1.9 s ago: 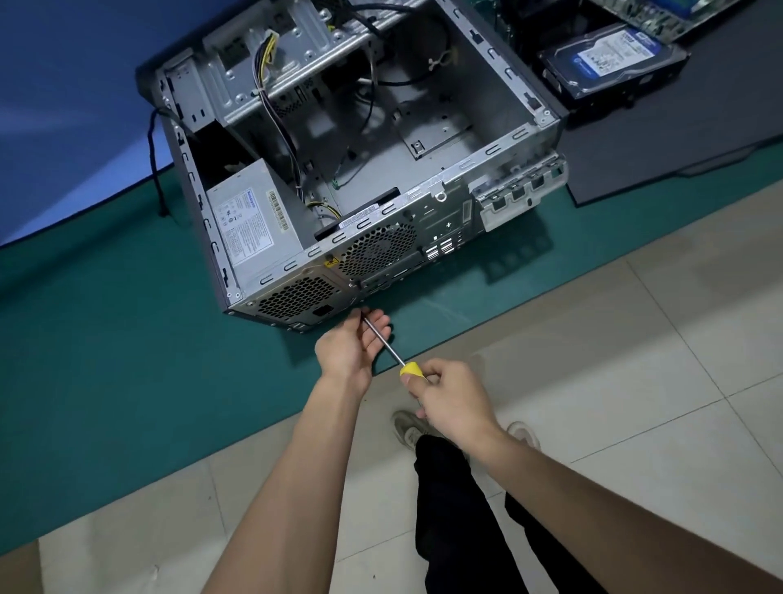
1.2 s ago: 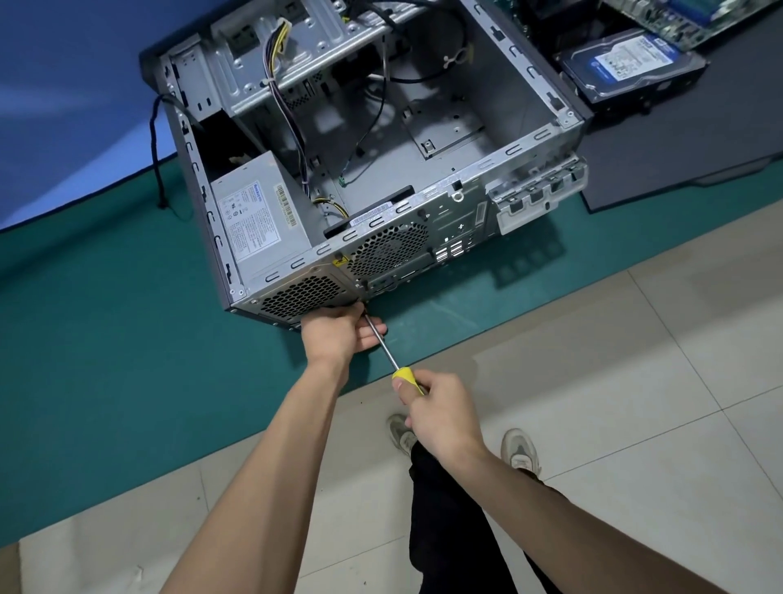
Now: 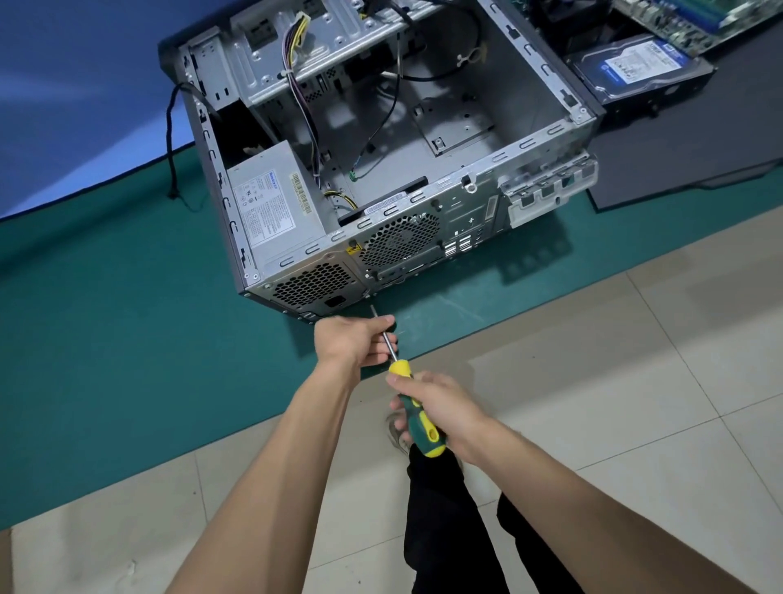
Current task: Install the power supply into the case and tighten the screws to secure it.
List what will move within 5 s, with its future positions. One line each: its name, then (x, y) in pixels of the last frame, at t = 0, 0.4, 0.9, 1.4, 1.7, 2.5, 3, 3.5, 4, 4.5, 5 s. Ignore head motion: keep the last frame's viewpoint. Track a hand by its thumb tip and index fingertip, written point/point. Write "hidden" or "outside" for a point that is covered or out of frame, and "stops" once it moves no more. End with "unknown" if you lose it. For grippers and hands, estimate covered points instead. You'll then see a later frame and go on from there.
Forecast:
green and yellow screwdriver: (406, 381) (408, 381) (402, 381) (410, 378) (409, 379) (408, 377) (406, 380) (407, 375) (406, 379) (412, 374) (488, 315)
left hand: (394, 319)/(392, 328) (392, 325)/(392, 330) (393, 326)/(401, 338) (393, 322)/(401, 333) (389, 321)/(400, 328) (390, 320)/(404, 325) (382, 316)/(403, 322) (386, 314)/(401, 321) (389, 312)/(402, 321) (390, 309)/(398, 315) (418, 275)/(440, 286)
right hand: (382, 372)/(390, 391) (393, 364)/(383, 393) (379, 369)/(392, 397) (393, 377)/(399, 397) (402, 374)/(390, 404) (401, 379)/(403, 400) (405, 371)/(384, 401) (389, 375)/(388, 400) (400, 367)/(372, 394) (401, 365)/(386, 395) (482, 329)/(507, 340)

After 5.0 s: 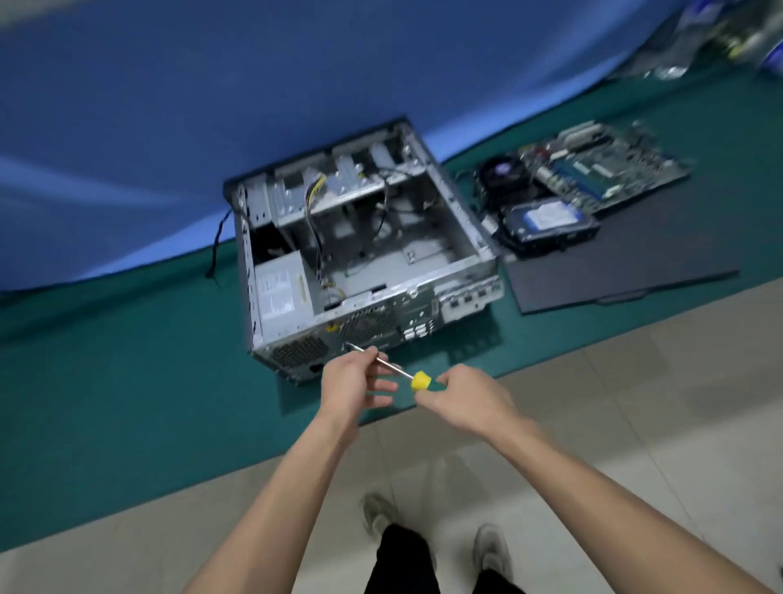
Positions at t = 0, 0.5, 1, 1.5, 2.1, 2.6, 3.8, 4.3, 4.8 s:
green and yellow screwdriver: (421, 382) (531, 224) (515, 188) (468, 212) (467, 204) (529, 148) (253, 372) (261, 431) (293, 443)
small silver screw: hidden hidden hidden hidden hidden hidden (154, 332) (156, 406) (209, 414)
left hand: (373, 349)/(387, 358) (444, 204)/(454, 234) (447, 169)/(444, 168) (442, 158)/(440, 170) (441, 160)/(439, 169) (463, 135)/(471, 167) (154, 340)/(172, 332) (155, 394)/(173, 386) (207, 406)/(230, 403)
right hand: (414, 391)/(435, 403) (517, 243)/(540, 249) (496, 199)/(495, 202) (458, 214)/(459, 219) (457, 211)/(461, 217) (496, 165)/(498, 164) (225, 384)/(274, 377) (233, 442)/(273, 434) (266, 446)/(307, 464)

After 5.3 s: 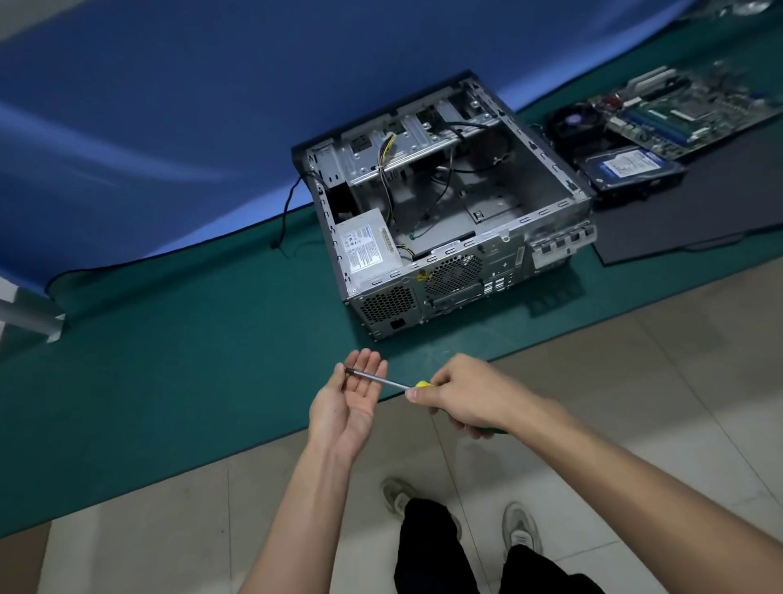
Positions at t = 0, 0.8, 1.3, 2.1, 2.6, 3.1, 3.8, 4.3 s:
green and yellow screwdriver: (423, 389) (421, 399) (409, 394) (400, 395) stops
small silver screw: (346, 370) (376, 348) (375, 336) stops
left hand: (345, 362)/(365, 353) (375, 352)/(389, 349) (378, 343)/(389, 338) (378, 342)/(388, 338) (376, 344)/(387, 338) (383, 342)/(394, 339) (394, 355)/(395, 364) (392, 356)/(398, 360)
right hand: (401, 386)/(432, 411) (414, 397)/(431, 403) (402, 392)/(413, 397) (391, 390)/(401, 402) (395, 390)/(406, 400) (390, 389)/(386, 405) (396, 391)/(390, 409) (405, 390)/(388, 408)

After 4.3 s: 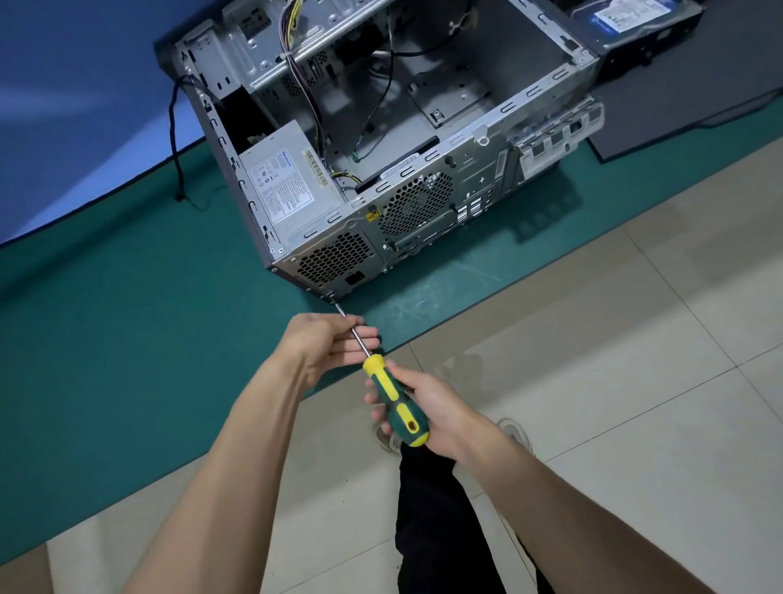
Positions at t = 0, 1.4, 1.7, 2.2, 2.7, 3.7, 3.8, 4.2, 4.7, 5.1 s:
green and yellow screwdriver: (379, 372) (375, 372) (379, 368) (432, 318) outside outside (511, 12) (488, 34) (480, 44) (500, 12)
left hand: (356, 320)/(364, 324) (354, 317)/(362, 324) (356, 313)/(365, 320) (363, 287)/(386, 293) outside/(516, 5) outside outside outside outside outside
right hand: (378, 360)/(361, 387) (366, 374)/(362, 395) (373, 355)/(376, 388) (417, 322)/(452, 349) (583, 5)/(603, 20) (507, 9)/(508, 8) (494, 18)/(490, 25) (479, 40)/(477, 47) (471, 52)/(479, 61) (479, 30)/(486, 25)

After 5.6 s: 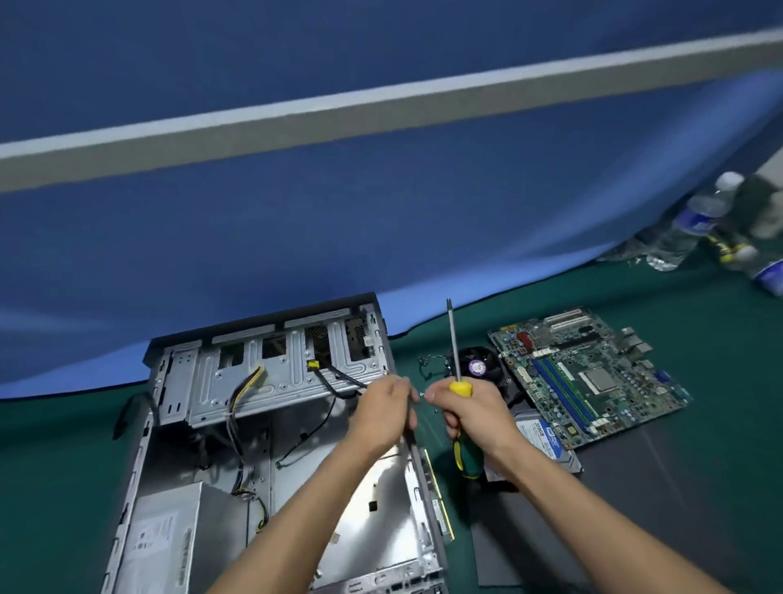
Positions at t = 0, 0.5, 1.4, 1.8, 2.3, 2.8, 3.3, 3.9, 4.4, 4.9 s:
green and yellow screwdriver: (461, 389) (386, 471) outside outside outside outside outside outside outside outside
small silver screw: (420, 396) (321, 465) outside outside outside outside outside outside outside outside
left hand: (403, 375)/(417, 400) (314, 455)/(319, 479) outside outside outside outside outside outside outside outside
right hand: (426, 397)/(428, 399) (352, 474)/(357, 483) outside outside outside outside outside outside outside outside

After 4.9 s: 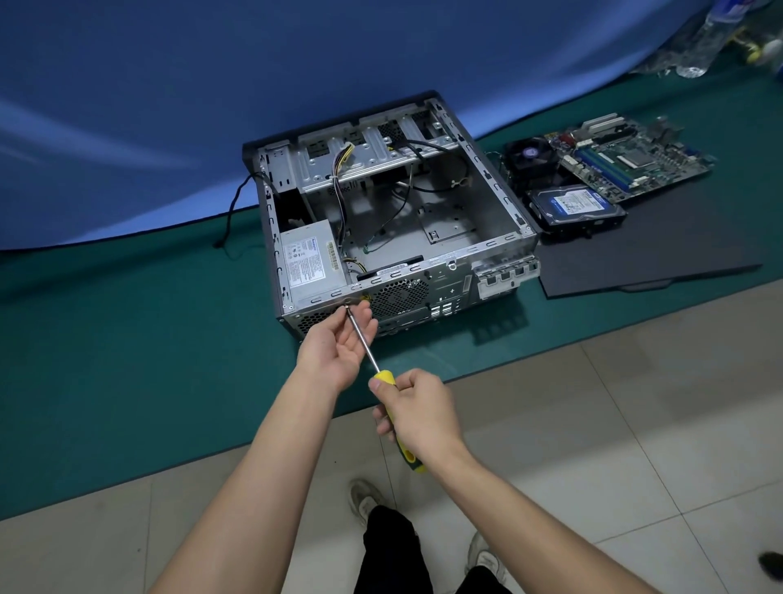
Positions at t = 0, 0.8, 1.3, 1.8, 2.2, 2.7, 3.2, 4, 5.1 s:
green and yellow screwdriver: (385, 382) (386, 379) (364, 387) (375, 382) (367, 387) (371, 386) (371, 388) (365, 388) (372, 385)
left hand: (351, 308)/(364, 308) (353, 304)/(365, 307) (354, 318)/(373, 318) (364, 317)/(371, 323) (356, 331)/(366, 337) (370, 332)/(370, 345) (367, 331)/(373, 347) (373, 329)/(368, 350) (371, 327)/(377, 343)
right hand: (371, 377)/(382, 392) (371, 373)/(381, 387) (360, 367)/(345, 398) (355, 377)/(356, 397) (359, 367)/(342, 399) (348, 371)/(347, 403) (368, 362)/(342, 401) (354, 370)/(350, 408) (368, 368)/(346, 391)

